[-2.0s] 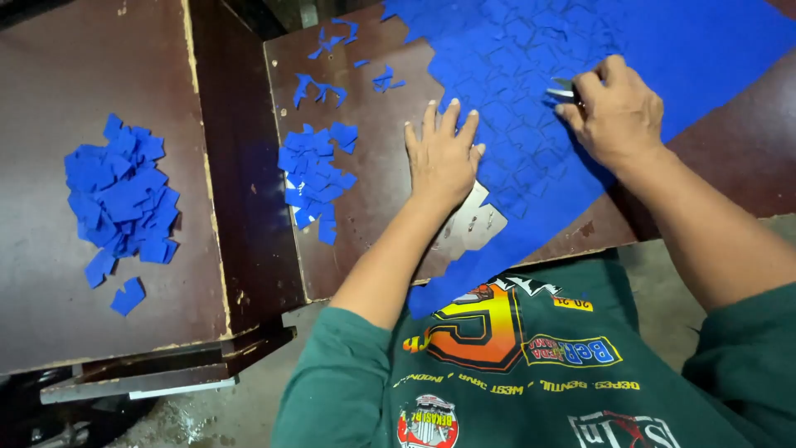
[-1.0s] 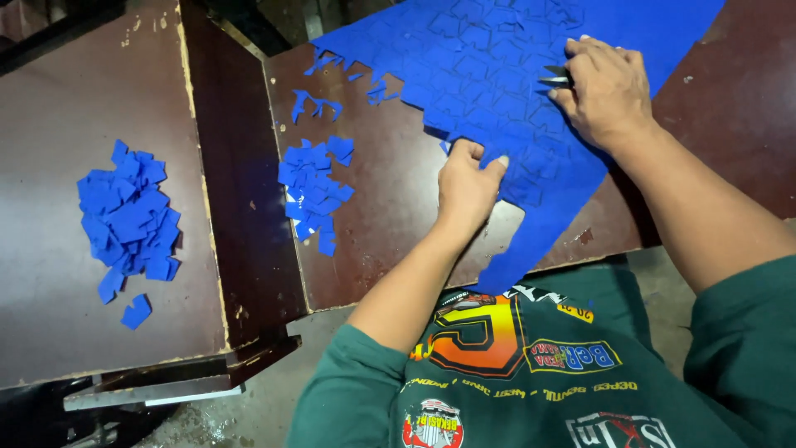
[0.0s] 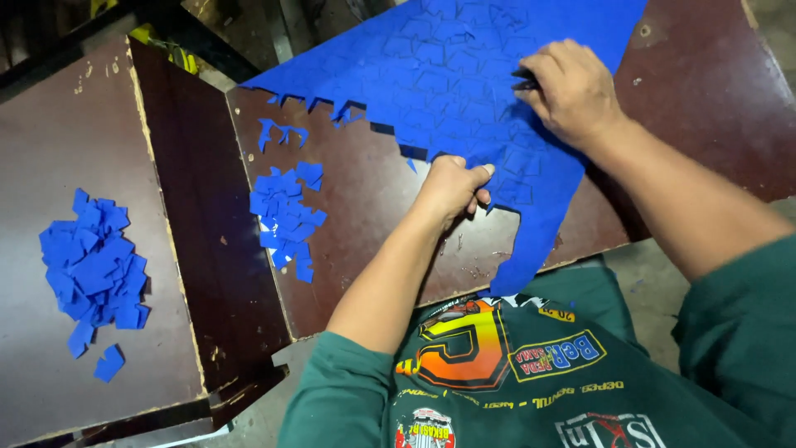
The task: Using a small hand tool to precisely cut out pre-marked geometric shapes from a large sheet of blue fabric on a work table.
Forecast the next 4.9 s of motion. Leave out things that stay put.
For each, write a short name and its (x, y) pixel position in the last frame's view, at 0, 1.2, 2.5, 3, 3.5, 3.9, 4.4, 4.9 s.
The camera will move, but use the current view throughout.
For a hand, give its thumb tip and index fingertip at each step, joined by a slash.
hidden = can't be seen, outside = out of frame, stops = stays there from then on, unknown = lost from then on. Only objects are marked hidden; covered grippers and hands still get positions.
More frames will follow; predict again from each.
large blue fabric sheet: (479, 87) (495, 59) (501, 61) (504, 63) stops
red-handled thread snips: (529, 80) (514, 190) (517, 190) (516, 188) (519, 182) stops
left hand: (492, 168)/(474, 174) (493, 124)/(489, 143) (507, 122)/(511, 138) (506, 120)/(509, 135) (506, 121)/(510, 136) (507, 124)/(512, 139) stops
right hand: (516, 85)/(526, 65) (510, 170)/(492, 173) (523, 164)/(502, 164) (524, 158)/(504, 163) (524, 160)/(506, 165) (527, 154)/(505, 159) stops

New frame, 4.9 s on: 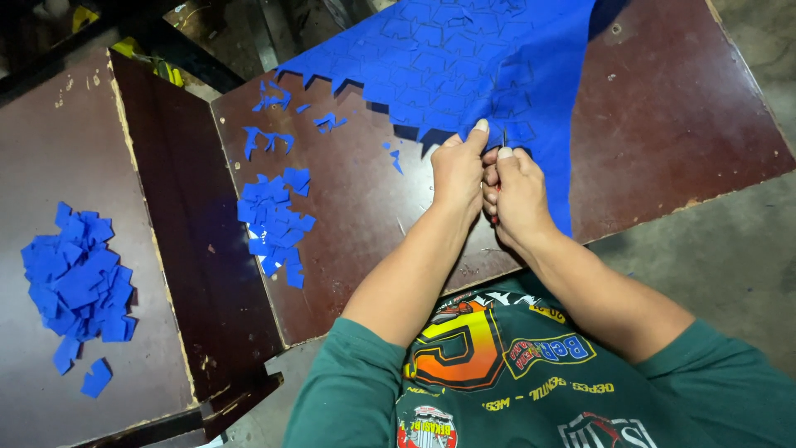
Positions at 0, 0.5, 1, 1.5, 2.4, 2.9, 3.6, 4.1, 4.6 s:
red-handled thread snips: (499, 177) (514, 177) (496, 194) (491, 192) (483, 186) (482, 190) (481, 185) stops
left hand: (484, 124)/(492, 140) (467, 130)/(468, 144) (460, 143)/(460, 147) (462, 146)/(461, 150) stops
right hand: (504, 148)/(486, 161) (509, 148)/(489, 151) (490, 173)/(474, 181) (484, 172)/(470, 181) (480, 168)/(466, 175) (477, 169)/(465, 179) (478, 169)/(464, 176) stops

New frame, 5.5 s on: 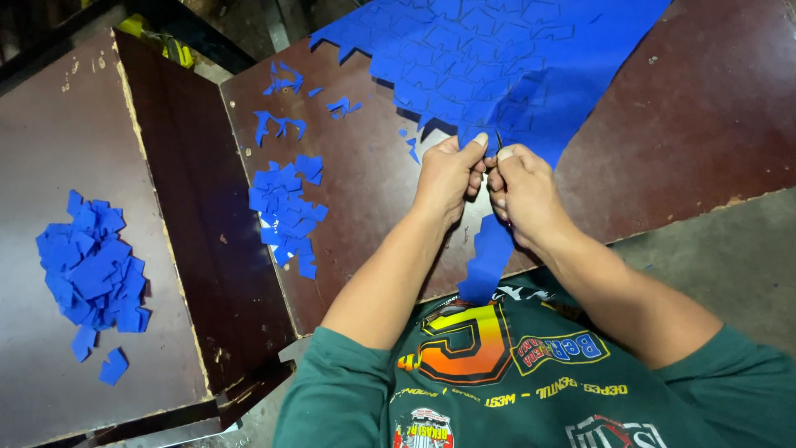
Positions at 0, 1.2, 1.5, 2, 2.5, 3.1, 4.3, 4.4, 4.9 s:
large blue fabric sheet: (505, 65) (506, 65) (507, 64) (498, 89) (550, 83) (529, 93) (519, 105) stops
red-handled thread snips: (501, 172) (498, 162) (498, 162) (497, 77) (480, 167) (461, 198) (455, 209) (455, 210) (444, 204)
left hand: (482, 140)/(483, 153) (476, 149)/(478, 163) (476, 149)/(479, 162) (477, 167)/(467, 181) (442, 163)/(450, 170) (424, 172)/(432, 174) (410, 177)/(416, 181) stops
right hand: (501, 157)/(488, 170) (498, 152)/(491, 177) (497, 154)/(488, 173) (497, 62)/(492, 65) (479, 159)/(474, 163) (455, 188)/(448, 202) (443, 191)/(435, 205) (441, 192)/(433, 207) (437, 193)/(432, 209)

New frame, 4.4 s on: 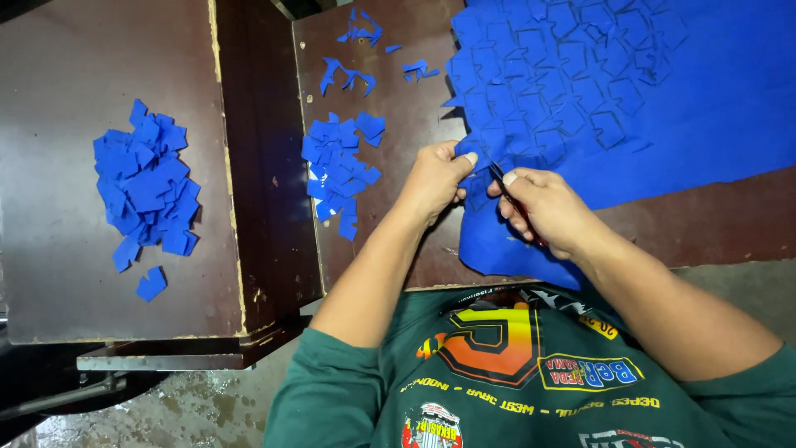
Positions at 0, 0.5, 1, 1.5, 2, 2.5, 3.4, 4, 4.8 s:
large blue fabric sheet: (609, 106) (606, 105) (601, 105) (598, 105) (599, 107) (597, 108) (592, 110) stops
red-handled thread snips: (515, 202) (506, 193) (510, 205) (508, 205) (502, 192) (499, 189) (498, 184) (494, 180) (489, 174)
right hand: (505, 180)/(492, 193) (500, 180)/(491, 195) (498, 184)/(488, 196) (499, 184)/(487, 196) (499, 181)/(489, 198) (496, 181)/(489, 196) (496, 174)/(486, 190) (493, 175)/(484, 189) (489, 166)/(485, 189)

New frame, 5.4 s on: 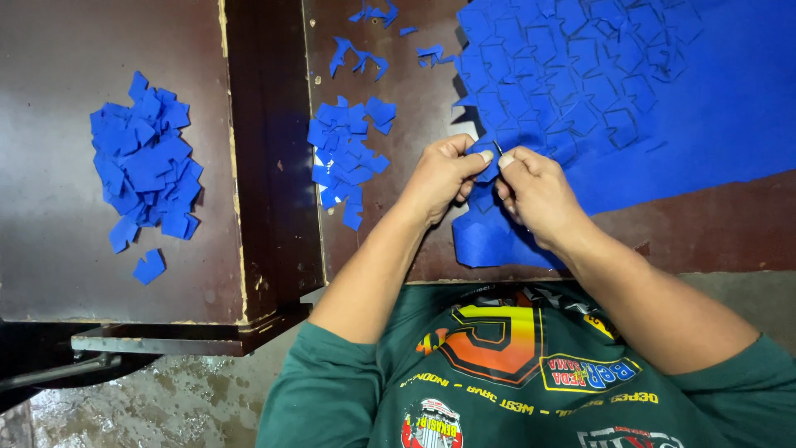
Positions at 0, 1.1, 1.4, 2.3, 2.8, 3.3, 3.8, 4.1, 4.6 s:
large blue fabric sheet: (616, 106) (669, 131) (665, 144) (728, 146) (685, 141) (664, 128) (666, 133) (667, 138) (660, 138)
red-handled thread snips: (504, 164) (601, 105) (620, 163) (643, 73) (529, 99) (531, 148) (524, 171) (517, 168) (512, 162)
left hand: (485, 160)/(481, 165) (488, 154)/(487, 158) (503, 131)/(497, 120) (512, 118)/(504, 116) (499, 122)/(497, 122) (478, 128)/(486, 122) (481, 126)/(486, 124) (482, 131)/(484, 133) (480, 131)/(486, 136)
right hand: (502, 159)/(496, 179) (601, 112)/(606, 108) (618, 170)/(607, 162) (632, 78)/(655, 68) (539, 86)/(516, 89) (516, 126)/(502, 140) (505, 145)/(502, 168) (506, 145)/(499, 166) (506, 147)/(496, 164)

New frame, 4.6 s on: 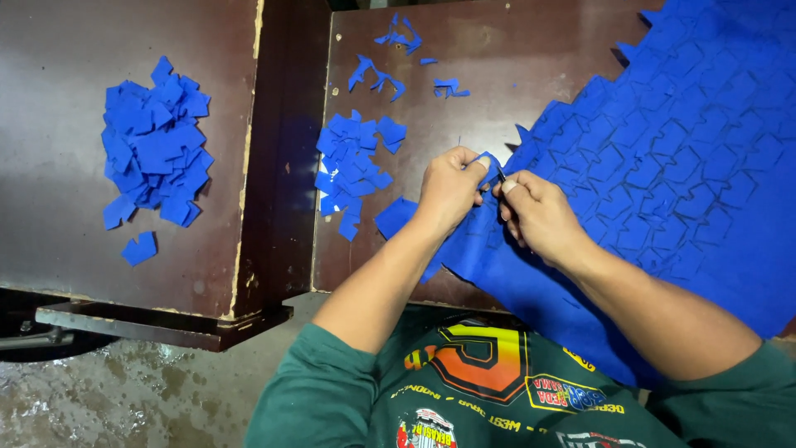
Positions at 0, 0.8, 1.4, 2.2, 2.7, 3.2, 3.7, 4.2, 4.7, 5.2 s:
large blue fabric sheet: (647, 199) (643, 199) (645, 198) (646, 196) (650, 189) (682, 178) (698, 180) (683, 175) (675, 177) (657, 195)
red-handled thread snips: (509, 199) (507, 195) (505, 190) (502, 184) (527, 186) (560, 142) (588, 148) (580, 156) (561, 159) (548, 162)
left hand: (483, 165)/(488, 170) (483, 165)/(487, 170) (483, 166)/(488, 170) (485, 170)/(490, 171) (474, 160)/(480, 144) (534, 164)/(528, 138) (549, 150)/(548, 147) (530, 136)/(533, 134) (527, 121)/(524, 118) (521, 121)/(521, 126)
right hand: (505, 184)/(494, 198) (507, 185)/(494, 197) (505, 182)/(493, 192) (504, 175)/(493, 185) (525, 159)/(507, 163) (536, 147)/(546, 126) (567, 132)/(577, 122) (593, 126)/(566, 118) (567, 143)/(549, 128) (553, 148)/(535, 135)

